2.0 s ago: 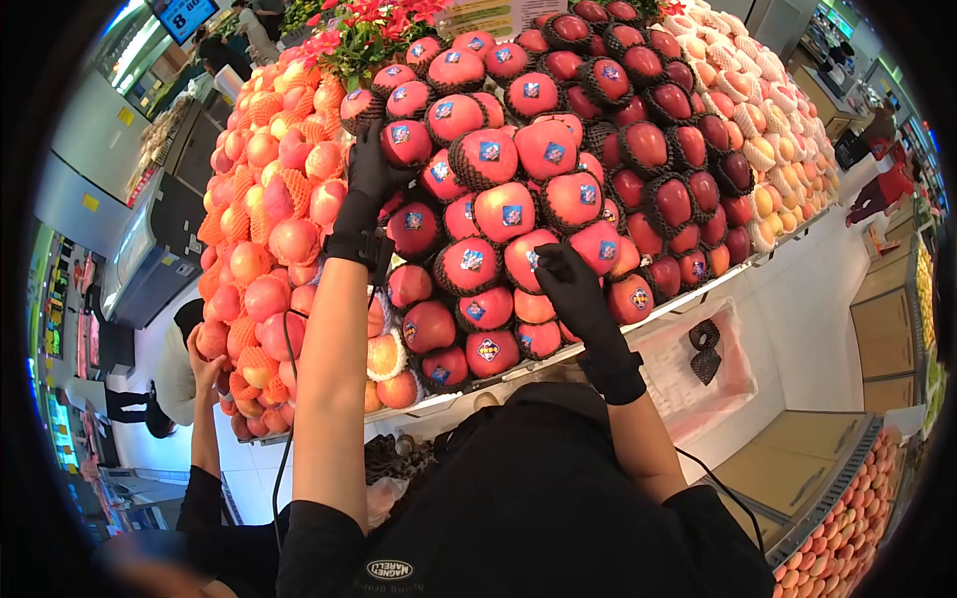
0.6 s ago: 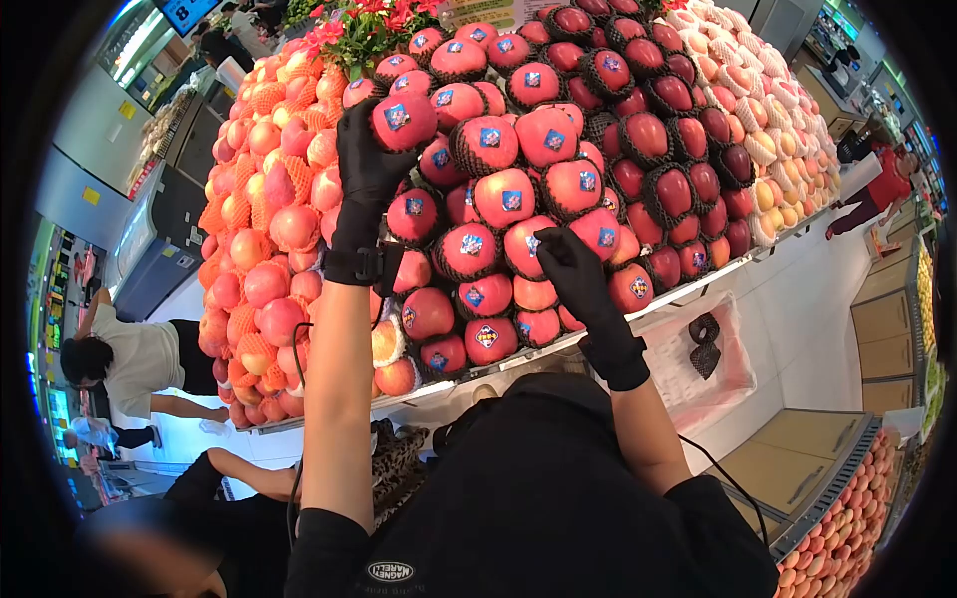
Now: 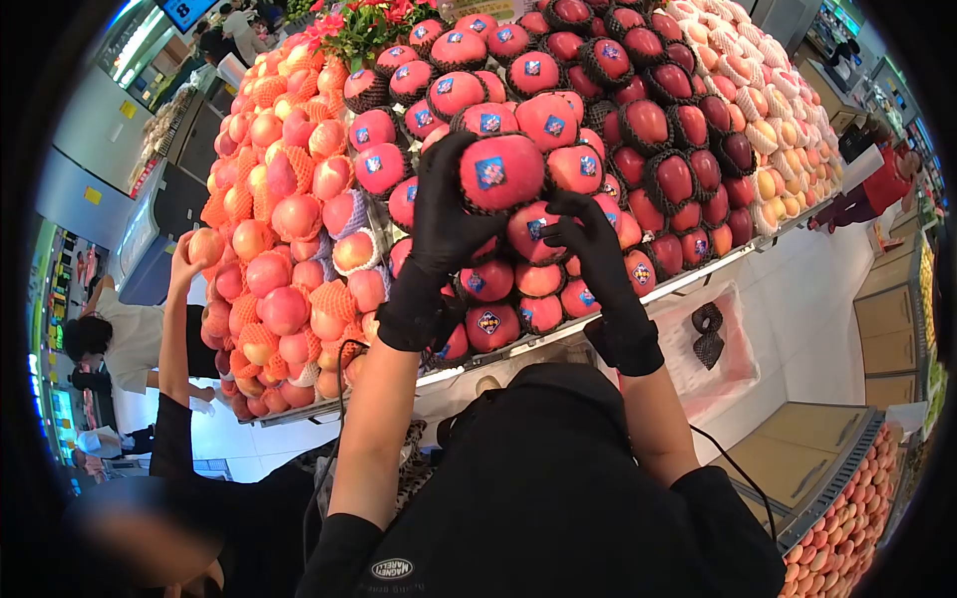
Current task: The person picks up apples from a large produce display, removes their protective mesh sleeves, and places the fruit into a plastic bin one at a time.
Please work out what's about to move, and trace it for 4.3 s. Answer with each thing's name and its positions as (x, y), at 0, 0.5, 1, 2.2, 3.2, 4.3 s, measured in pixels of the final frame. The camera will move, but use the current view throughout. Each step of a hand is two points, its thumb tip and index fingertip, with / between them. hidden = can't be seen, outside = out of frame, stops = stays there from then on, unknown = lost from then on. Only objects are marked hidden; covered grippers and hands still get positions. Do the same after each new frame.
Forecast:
red apple: (501, 172) (558, 217) (574, 208) (551, 201) (530, 220) (484, 212)
black foam mesh sleeve: (484, 202) (527, 228) (541, 197) (515, 203) (492, 228) (453, 218)
left hand: (509, 210)/(475, 138) (549, 262)/(536, 171) (567, 261)/(570, 184) (549, 253)/(503, 157) (481, 219)/(479, 212) (481, 261)/(469, 218)
right hand: (561, 221)/(557, 199) (572, 225)/(581, 187) (585, 214)/(608, 182) (567, 213)/(578, 183) (552, 232)/(551, 194) (522, 212)/(531, 172)

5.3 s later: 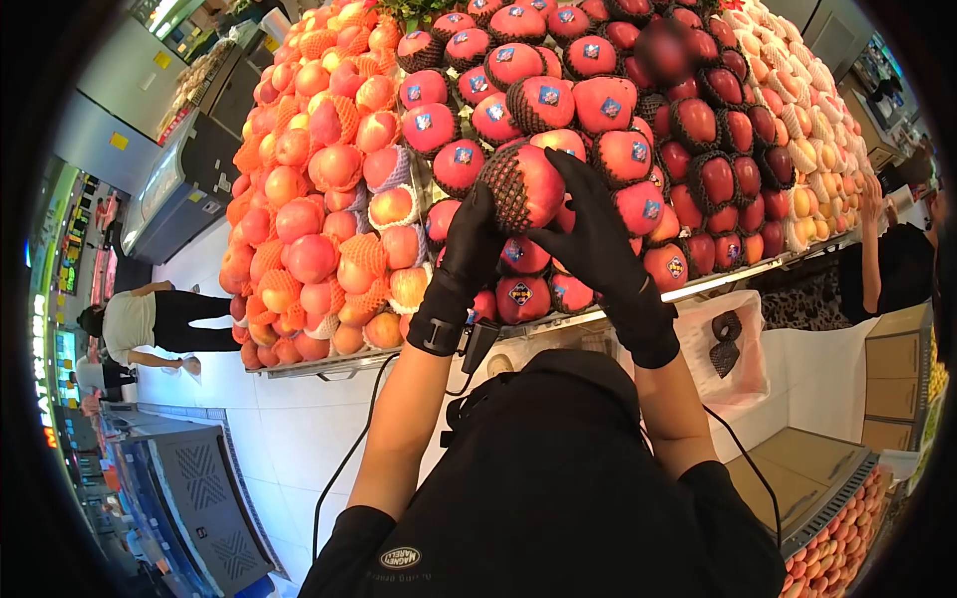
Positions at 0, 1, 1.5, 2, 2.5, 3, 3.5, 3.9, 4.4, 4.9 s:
red apple: (529, 185) (524, 203) (505, 211) (495, 232) (521, 264) (584, 292) (675, 337) (707, 368) (676, 397) (659, 410)
black foam mesh sleeve: (504, 187) (475, 206) (452, 214) (434, 225) (437, 241) (495, 260) (598, 295) (600, 289) (583, 302) (587, 325)
left hand: (477, 180)/(513, 168) (451, 201)/(476, 192) (422, 211)/(444, 217) (396, 226)/(427, 212) (416, 255)/(418, 233) (476, 272)/(479, 245) (587, 314)/(596, 281) (579, 308)/(586, 277) (572, 308)/(575, 290) (577, 326)/(583, 310)
right hand: (533, 236)/(552, 154) (518, 242)/(544, 163) (494, 258)/(528, 171) (478, 271)/(521, 191) (504, 302)/(558, 229) (566, 327)/(619, 262) (652, 365)/(700, 315) (687, 386)/(723, 356) (665, 407)/(689, 390) (651, 419)/(669, 406)

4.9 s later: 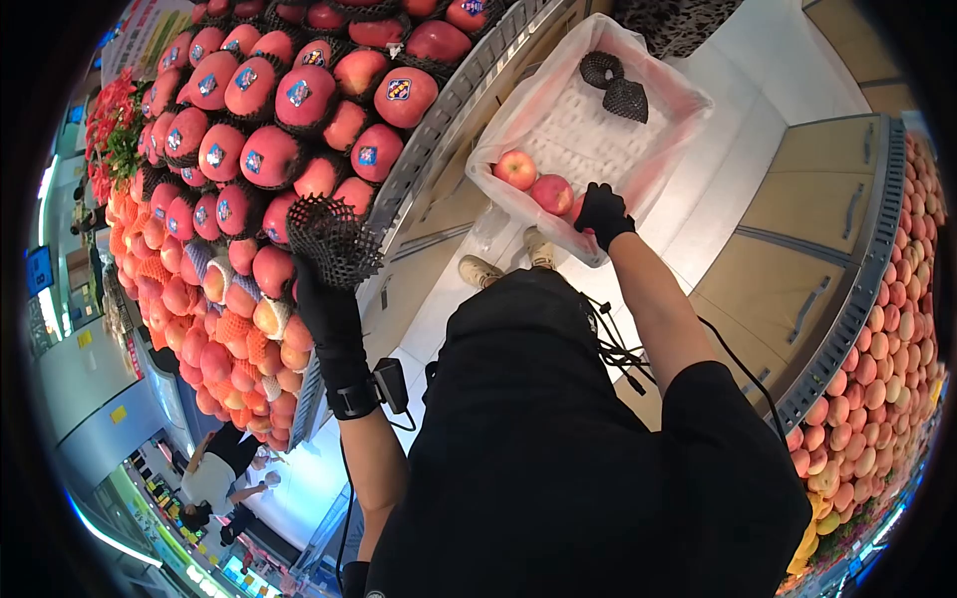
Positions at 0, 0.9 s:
black foam mesh sleeve: (333, 241) (360, 236)
left hand: (315, 256)/(321, 233) (349, 257)/(341, 234)
right hand: (583, 226)/(593, 198) (580, 178)/(587, 176)

